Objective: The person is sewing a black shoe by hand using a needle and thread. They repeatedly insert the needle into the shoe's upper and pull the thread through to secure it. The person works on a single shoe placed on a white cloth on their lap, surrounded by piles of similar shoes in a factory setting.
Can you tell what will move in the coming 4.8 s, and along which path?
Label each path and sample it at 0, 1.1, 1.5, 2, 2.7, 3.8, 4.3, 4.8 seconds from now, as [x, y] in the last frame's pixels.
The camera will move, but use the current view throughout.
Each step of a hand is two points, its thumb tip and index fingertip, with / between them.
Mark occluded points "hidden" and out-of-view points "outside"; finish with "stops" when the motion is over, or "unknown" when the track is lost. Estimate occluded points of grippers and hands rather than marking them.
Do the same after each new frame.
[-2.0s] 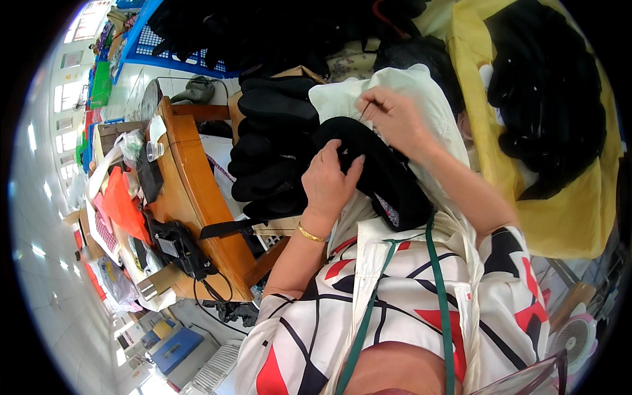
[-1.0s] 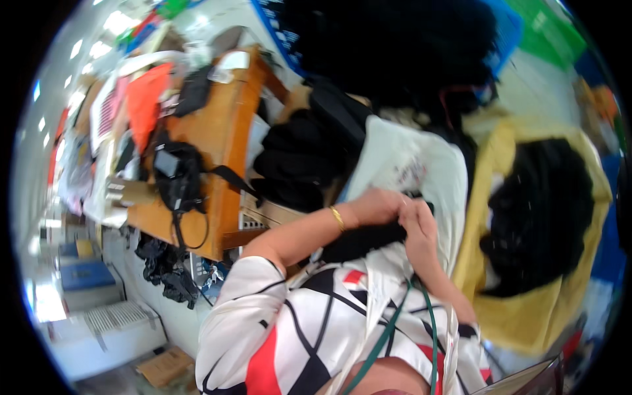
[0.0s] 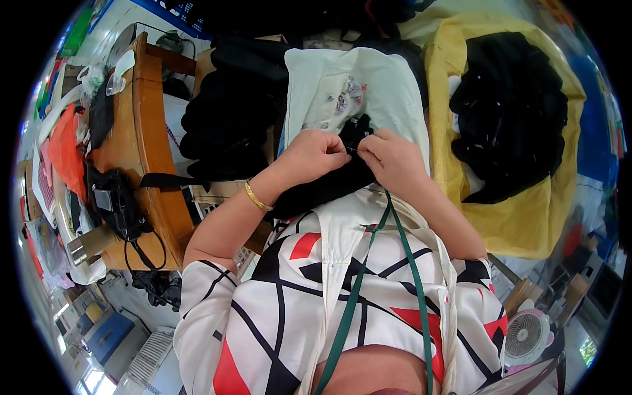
black cloth shoe: [326, 188] [334, 184] [343, 182] [334, 184] [333, 188] [355, 172] [359, 167] [356, 158]
sewing needle with black thread: [354, 150] [378, 145] [386, 213] [359, 171] [354, 157] [396, 126] [432, 123] hidden
left hand: [347, 159]/[337, 161] [354, 158]/[335, 156] [357, 159]/[349, 146] [355, 154]/[351, 160] [352, 159]/[350, 161] [371, 151]/[371, 149] [373, 150]/[373, 146] [364, 132]/[360, 133]
right hand: [365, 152]/[367, 152] [384, 153]/[386, 151] [389, 213]/[391, 212] [367, 177]/[368, 176] [362, 156]/[362, 153] [400, 120]/[401, 121] [445, 102]/[445, 99] [376, 184]/[387, 179]

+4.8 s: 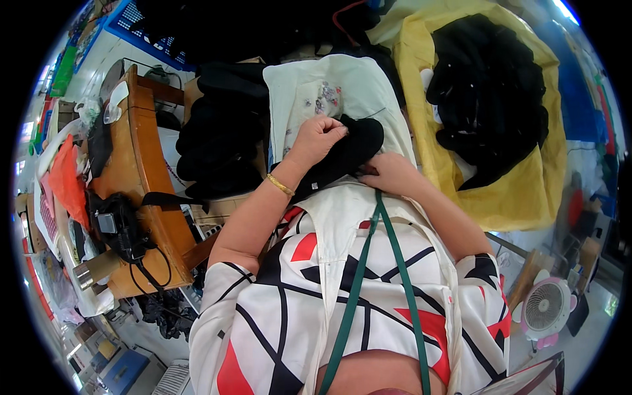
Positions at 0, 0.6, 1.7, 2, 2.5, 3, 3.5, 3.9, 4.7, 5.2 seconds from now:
black cloth shoe: [341, 156] [338, 165] [339, 146] [331, 151] [330, 127] [321, 138] [334, 104] [326, 90] [360, 84] hidden
small metal thread snips: [363, 173] [363, 140] [348, 162] stops
left hand: [344, 130]/[342, 132] [346, 133]/[345, 135] [361, 160]/[360, 157] [359, 157]/[351, 160] [334, 151]/[333, 143] [339, 150]/[340, 142] [293, 102]/[330, 104] [312, 91]/[329, 97] [344, 98]/[352, 93] [339, 134]/[335, 128]
right hand: [364, 178]/[374, 172] [365, 147]/[376, 143] [404, 123]/[402, 118] [445, 105]/[440, 106] [367, 123]/[382, 133] [361, 127]/[372, 139] [364, 107]/[356, 117] [339, 98]/[347, 95] [381, 79]/[385, 90] [438, 103]/[432, 102]

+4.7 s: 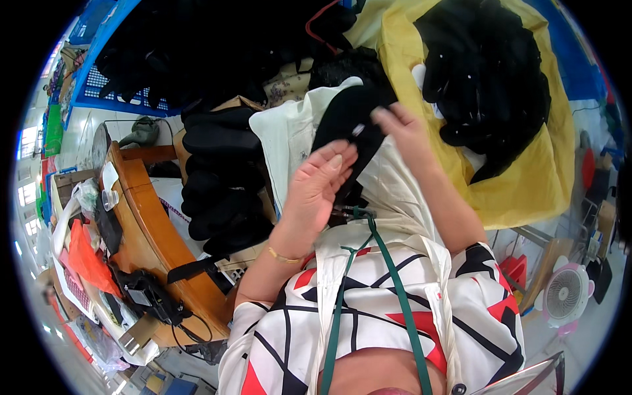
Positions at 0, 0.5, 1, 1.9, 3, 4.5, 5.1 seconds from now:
sewing needle with black thread: hidden hidden [354, 162] [352, 205] [345, 223] [342, 222] [338, 222]
small black bow with rhinestone: hidden hidden [323, 163] [335, 210] [343, 232] [339, 226] [332, 226]
left hand: [336, 157]/[344, 144] [340, 178]/[334, 171] [320, 170]/[318, 168] [332, 218]/[331, 205] [335, 235]/[337, 224] [343, 235]/[344, 225] [337, 231]/[336, 221]
right hand: [374, 114]/[380, 123] [439, 118]/[433, 116] [357, 166]/[355, 162] [357, 205]/[353, 196] [362, 224]/[351, 223] [346, 225]/[338, 211] [354, 228]/[340, 228]

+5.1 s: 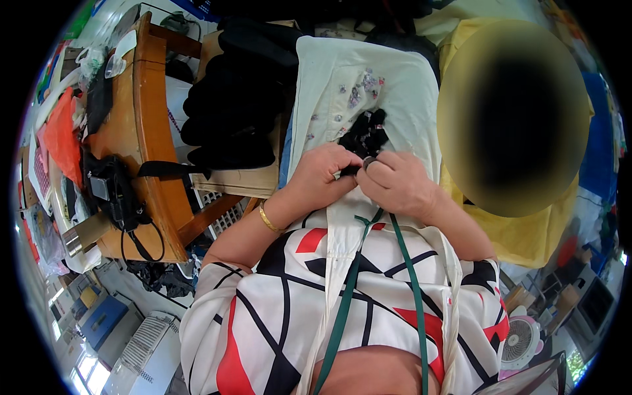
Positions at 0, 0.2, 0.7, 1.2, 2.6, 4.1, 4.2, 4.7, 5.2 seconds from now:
black cloth shoe: hidden hidden hidden [215, 159] [316, 125] stops
sewing needle with black thread: [361, 168] [367, 179] [450, 124] hidden [355, 130] [339, 136] stops
small black bow with rhinestone: [354, 170] [365, 171] [345, 155] [369, 138] [336, 143] [332, 146] stops
left hand: [356, 177]/[360, 166] [360, 178]/[364, 168] [350, 159]/[349, 153] [261, 128]/[261, 124] [315, 130]/[330, 129] [330, 129]/[330, 126] [330, 130]/[331, 128] [332, 134]/[334, 131] [329, 132]/[330, 127]
right hand: [373, 181]/[363, 174] [367, 198]/[359, 197] [459, 122]/[455, 119] [369, 144]/[370, 137] [357, 151]/[357, 145] [349, 146]/[348, 147] stops

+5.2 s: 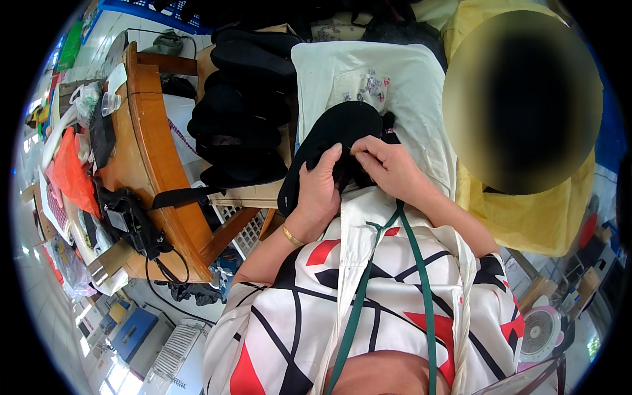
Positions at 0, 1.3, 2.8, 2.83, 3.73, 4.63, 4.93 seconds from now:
black cloth shoe: [328, 140] [371, 124] [386, 115] [386, 115] [383, 115] [378, 115] [377, 111]
sewing needle with black thread: [351, 151] hidden [389, 156] [389, 155] [391, 155] hidden hidden
small black bow with rhinestone: [343, 162] [404, 157] [381, 156] [381, 156] [380, 156] [399, 162] [402, 163]
left hand: [338, 146]/[338, 138] [392, 172]/[384, 155] [375, 146]/[380, 148] [375, 146]/[380, 148] [374, 146]/[377, 148] [398, 166]/[397, 162] [398, 167]/[399, 160]
right hand: [360, 157]/[359, 153] [430, 129]/[424, 132] [402, 164]/[399, 163] [402, 161]/[400, 159] [402, 164]/[399, 158] [403, 165]/[401, 165] [408, 170]/[403, 165]

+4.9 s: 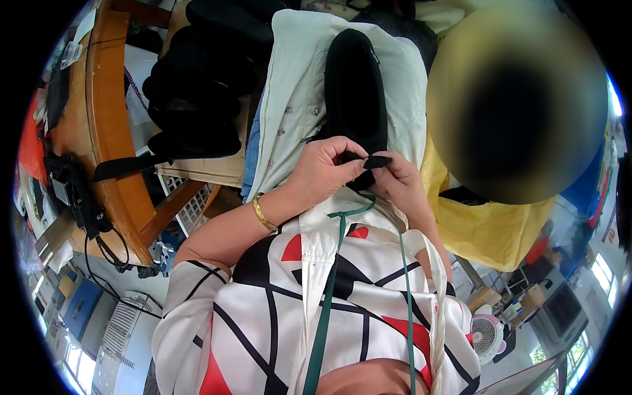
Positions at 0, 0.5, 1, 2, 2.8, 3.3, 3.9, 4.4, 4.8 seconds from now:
black cloth shoe: [355, 101] [355, 101] [356, 103] [356, 101] [348, 107] [342, 111] stops
sewing needle with black thread: hidden hidden hidden [364, 160] [341, 151] [376, 136] [358, 169] [328, 154] [328, 153]
small black bow with rhinestone: [369, 161] [370, 165] [372, 165] [367, 161] [340, 152] [335, 166] [323, 167] stops
left hand: [366, 165]/[367, 158] [364, 167]/[367, 160] [365, 167]/[367, 161] [363, 165]/[365, 158] [337, 157]/[337, 148] [325, 172]/[330, 161] [303, 167]/[317, 161] stops
right hand: [375, 168]/[370, 162] [377, 169]/[370, 164] [380, 171]/[371, 165] [385, 160]/[377, 139] [351, 149]/[353, 147] [385, 133]/[378, 142] [373, 166]/[365, 165] [342, 164]/[339, 161] [343, 166]/[339, 160]

